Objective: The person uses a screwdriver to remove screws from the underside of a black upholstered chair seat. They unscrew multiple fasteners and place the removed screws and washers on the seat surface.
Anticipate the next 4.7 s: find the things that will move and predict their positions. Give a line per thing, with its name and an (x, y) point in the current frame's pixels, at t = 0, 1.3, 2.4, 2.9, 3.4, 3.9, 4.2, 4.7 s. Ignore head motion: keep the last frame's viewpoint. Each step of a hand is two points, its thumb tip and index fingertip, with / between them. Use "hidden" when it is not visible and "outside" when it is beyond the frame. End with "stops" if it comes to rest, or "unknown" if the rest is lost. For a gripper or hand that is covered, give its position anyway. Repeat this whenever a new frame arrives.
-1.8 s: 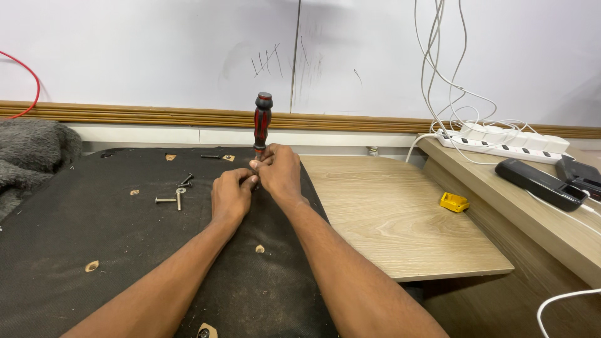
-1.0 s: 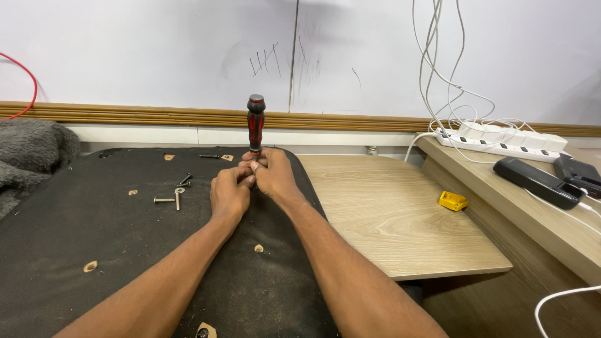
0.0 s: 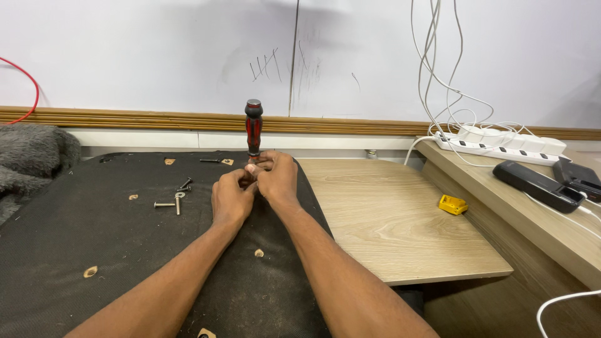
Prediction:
red and black screwdriver: (254, 133) (266, 134) (261, 134) (257, 136) stops
right hand: (250, 167)/(253, 161) (252, 161)/(258, 156) (246, 147)/(256, 147) (248, 153)/(252, 146) (245, 149)/(253, 145) (251, 149)/(253, 143) (248, 147)/(256, 142) (245, 150)/(255, 145)

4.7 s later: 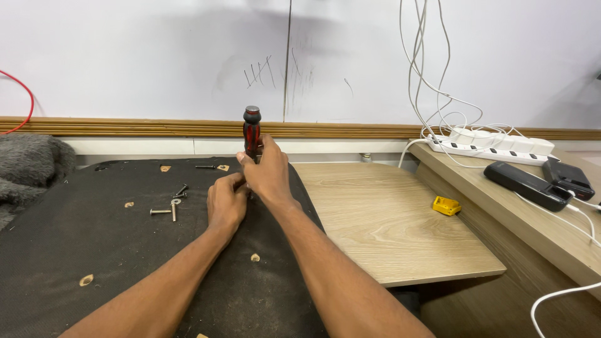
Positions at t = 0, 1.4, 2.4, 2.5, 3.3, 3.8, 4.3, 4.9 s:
red and black screwdriver: (252, 140) (253, 122) (336, 165) (329, 162) (292, 148) (280, 162) (273, 164) (273, 163)
black upholstered chair seat: (154, 249) (262, 244) (271, 242) stops
short black screw: (180, 196) (180, 196) hidden hidden hidden (240, 185) (233, 186) hidden
left hand: (247, 182)/(248, 176) (249, 167)/(254, 170) (267, 182)/(266, 172) (269, 188)/(269, 174) (263, 194)/(268, 184) (242, 185)/(248, 179) (234, 190)/(239, 183) (256, 199)/(258, 192)
right hand: (241, 156)/(251, 151) (356, 195)/(385, 204) (322, 166)/(311, 168) (318, 166)/(308, 168) (281, 171)/(274, 174) (277, 171)/(269, 179) stops

